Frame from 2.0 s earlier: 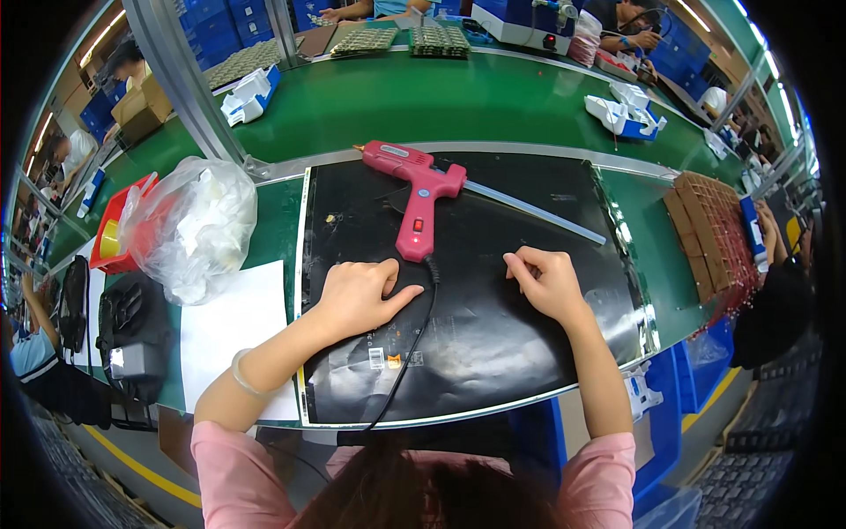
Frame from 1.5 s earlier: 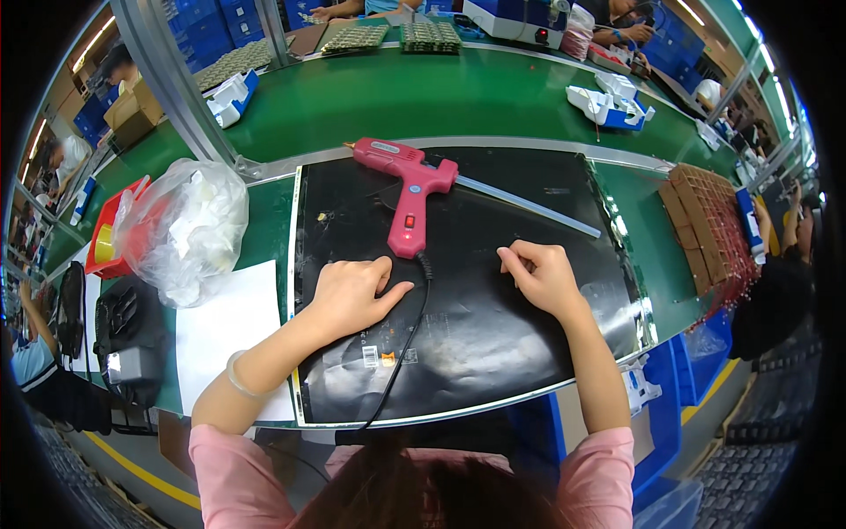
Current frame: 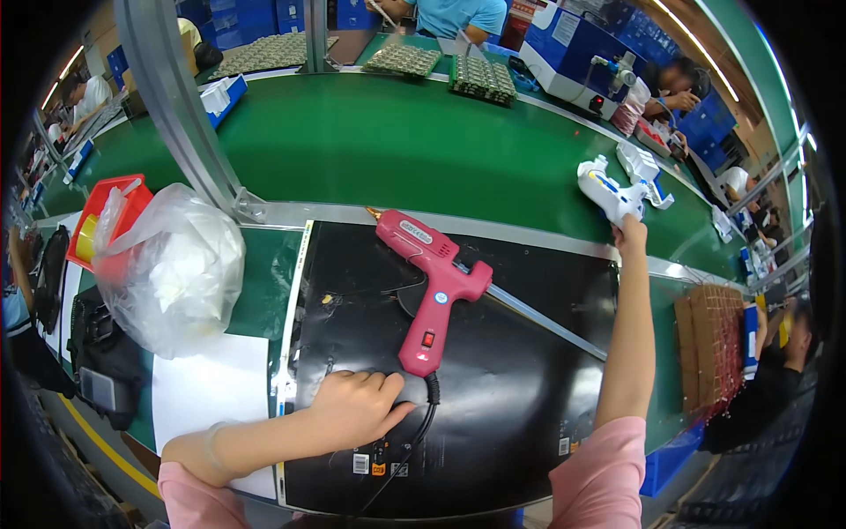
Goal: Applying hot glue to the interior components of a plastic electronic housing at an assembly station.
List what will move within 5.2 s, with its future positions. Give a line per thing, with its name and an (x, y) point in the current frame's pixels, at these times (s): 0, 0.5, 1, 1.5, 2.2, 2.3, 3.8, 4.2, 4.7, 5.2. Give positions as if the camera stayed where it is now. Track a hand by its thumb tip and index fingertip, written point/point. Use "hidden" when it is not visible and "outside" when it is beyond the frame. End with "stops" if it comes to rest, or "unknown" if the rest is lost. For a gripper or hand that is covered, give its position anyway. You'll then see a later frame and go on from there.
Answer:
pink hot glue gun: (440, 278) (440, 278) (440, 278) (438, 267) (645, 396) (647, 413) (555, 502) stops
white and blue plastic housing: (611, 193) (495, 355) (256, 516) (262, 466) (385, 461) (393, 460) (411, 401) (408, 399) (403, 395) (398, 392)
left hand: (408, 407)/(382, 397) (350, 410)/(348, 373) (267, 464)/(266, 471) (282, 452)/(283, 452) (402, 442)/(393, 416) (412, 445)/(404, 413) (433, 458)/(429, 459) (441, 454)/(430, 464) unknown
right hand: (623, 213)/(617, 218) (594, 311)/(583, 300) (495, 348)/(475, 337) (413, 287)/(450, 291) (634, 442)/(616, 367) (636, 465)/(623, 378) outside/(533, 528) outside/(542, 514) outside/(548, 497) outside/(543, 508)

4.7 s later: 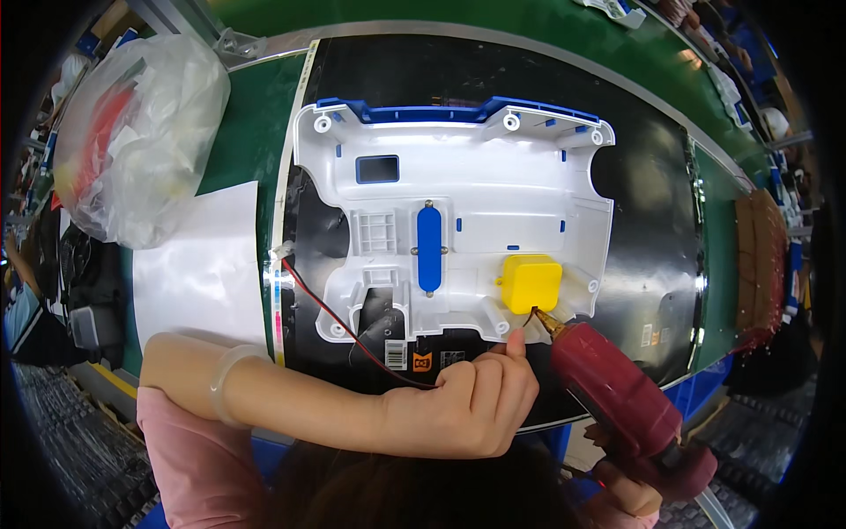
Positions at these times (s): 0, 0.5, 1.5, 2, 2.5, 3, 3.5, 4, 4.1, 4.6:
pink hot glue gun: (631, 410) (630, 409) (622, 412) (625, 416) (632, 411) (698, 357) hidden hidden hidden outside
white and blue plastic housing: (456, 220) (449, 218) (453, 219) (451, 213) (451, 225) (431, 216) (431, 216) (476, 233) (475, 209) (663, 439)
right hand: (596, 480)/(623, 407) (602, 476)/(613, 422) (584, 473)/(597, 418) (601, 481)/(617, 422) (593, 477)/(610, 425) (671, 439)/(647, 386) unknown

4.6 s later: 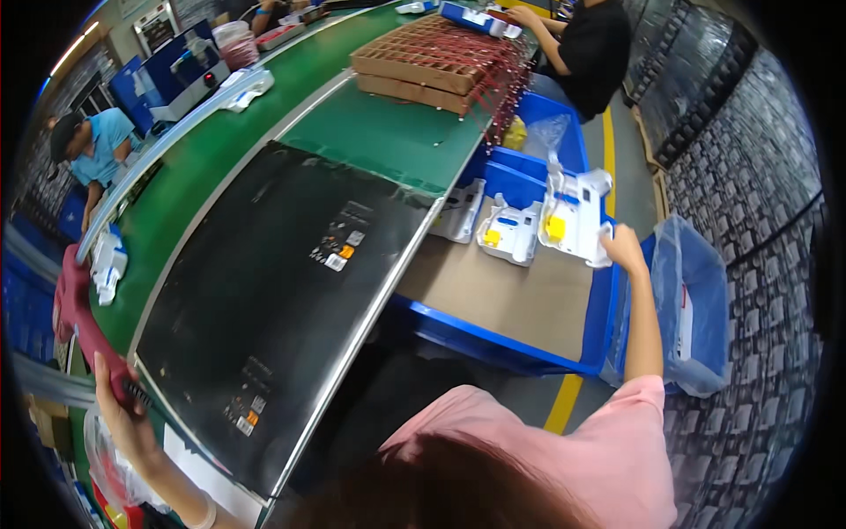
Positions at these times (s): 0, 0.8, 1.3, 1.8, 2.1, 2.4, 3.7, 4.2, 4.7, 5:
pink hot glue gun: (79, 317) (153, 254) (191, 268) (214, 301) (203, 307) (209, 309) (162, 272) (182, 268) (197, 274) (207, 269)
white and blue plastic housing: (575, 214) (565, 256) (562, 257) stops
left hand: (90, 354)/(108, 355) (157, 300)/(178, 311) (240, 326)/(242, 333) (300, 365)/(274, 367) (304, 378)/(277, 370) (309, 383)/(290, 381) (297, 371)/(272, 367) (243, 309)/(254, 319) (246, 312)/(250, 335) (262, 321)/(249, 340)
right hand: (603, 237)/(610, 240) (563, 287)/(570, 278) (570, 242)/(573, 241) (359, 256)/(337, 215) (341, 252)/(326, 233) (348, 257)/(344, 258) (196, 290)/(181, 287) (203, 273)/(212, 287) (212, 280)/(247, 290) (226, 287)/(261, 278)

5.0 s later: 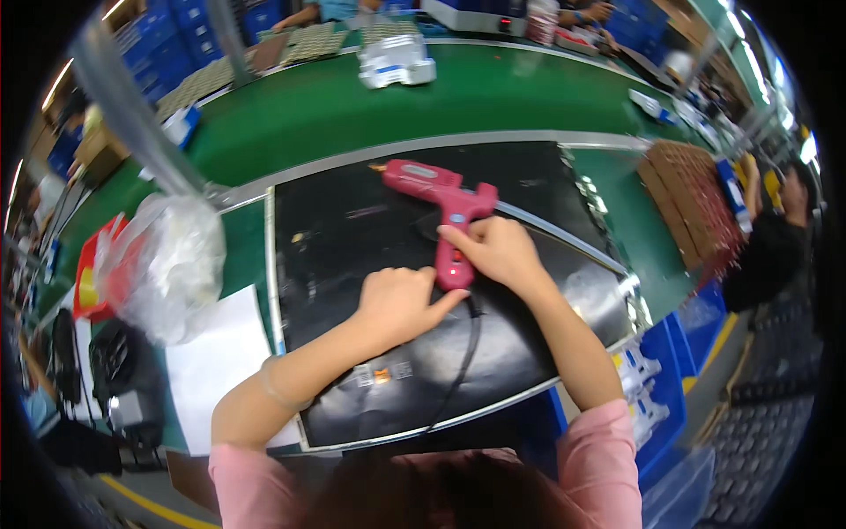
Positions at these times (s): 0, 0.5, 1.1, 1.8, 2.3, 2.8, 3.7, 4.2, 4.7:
pink hot glue gun: (453, 205) (416, 219) stops
yellow tape roll: (87, 287) (87, 287) (87, 287) (101, 278) (24, 264) (61, 262) (123, 400) (173, 382) (315, 325)
small empty clear plastic bag: (100, 265) (100, 265) (100, 265) (100, 265) (108, 230) (141, 277) (38, 305) (63, 404) (96, 388)
left hand: (461, 296)/(422, 292) (457, 300)/(428, 301) (114, 171)/(89, 173) (104, 279)/(98, 274) (66, 284)/(48, 275) (96, 293)/(76, 275) (125, 400)/(88, 360) (169, 397)/(113, 344) (108, 364)/(65, 343)
right hand: (446, 233)/(477, 252) (485, 200)/(474, 233) (508, 186)/(501, 212) (485, 185)/(486, 211) (417, 138)/(421, 175) (178, 284)/(144, 212) (58, 278)/(54, 193) (190, 370)/(192, 355) (319, 305)/(342, 302)

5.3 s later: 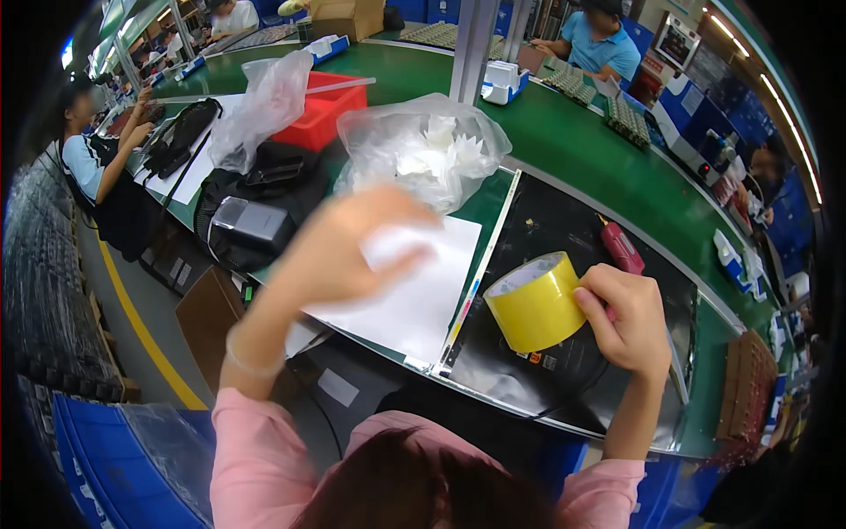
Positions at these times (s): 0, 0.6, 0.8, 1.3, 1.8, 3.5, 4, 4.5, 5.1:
yellow tape roll: (535, 303) (504, 353) (479, 354) (471, 393) (451, 381) (365, 403) (370, 407) (370, 406) (379, 407)
left hand: (423, 257)/(429, 223) (444, 402)/(458, 324) (464, 401)/(460, 366) (464, 452)/(445, 427) (451, 422)/(449, 408) (350, 410)/(350, 414) (352, 417)/(355, 423) (355, 414)/(358, 420) (362, 418)/(366, 421)
right hand: (583, 294)/(592, 297) (549, 342)/(560, 340) (521, 331)/(540, 334) (508, 355)/(523, 346) (508, 312)/(518, 309) (458, 229)/(467, 229) (455, 233)/(464, 232) (457, 235)/(463, 233) (450, 228)/(460, 222)

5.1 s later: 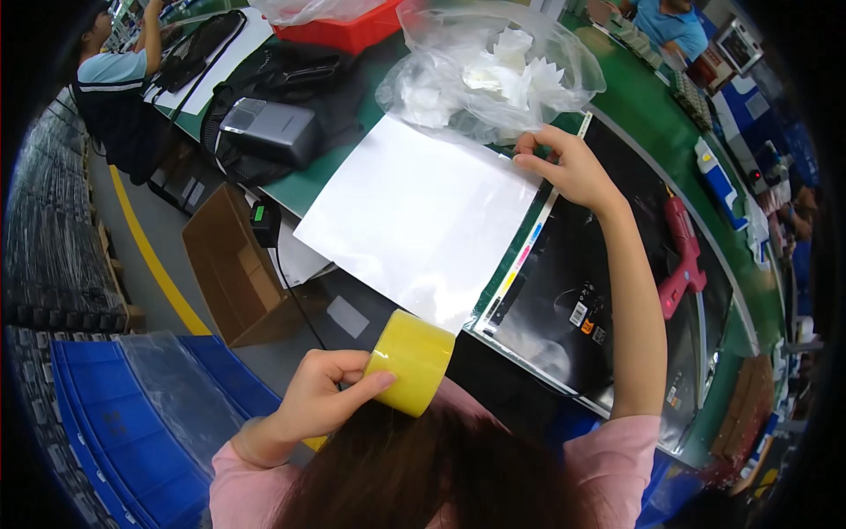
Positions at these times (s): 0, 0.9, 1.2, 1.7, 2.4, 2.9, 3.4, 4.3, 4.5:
yellow tape roll: (410, 362) (420, 359) (415, 371) (425, 401) (404, 410) (406, 385) (405, 387) (402, 383) (405, 365)
left hand: (390, 376)/(392, 377) (401, 374)/(400, 383) (395, 385)/(396, 387) (405, 424)/(401, 427) (392, 406)/(382, 423) (396, 377)/(390, 398) (397, 382)/(396, 400) (393, 379)/(388, 396) (395, 365)/(390, 383)
right hand: (519, 160)/(529, 156) (513, 154)/(515, 148) (515, 162)/(521, 157) (528, 137)/(540, 140) (539, 126)/(554, 130) (515, 150)/(532, 150) (519, 154)/(534, 153) (521, 171)/(533, 168) (519, 167)/(529, 163)

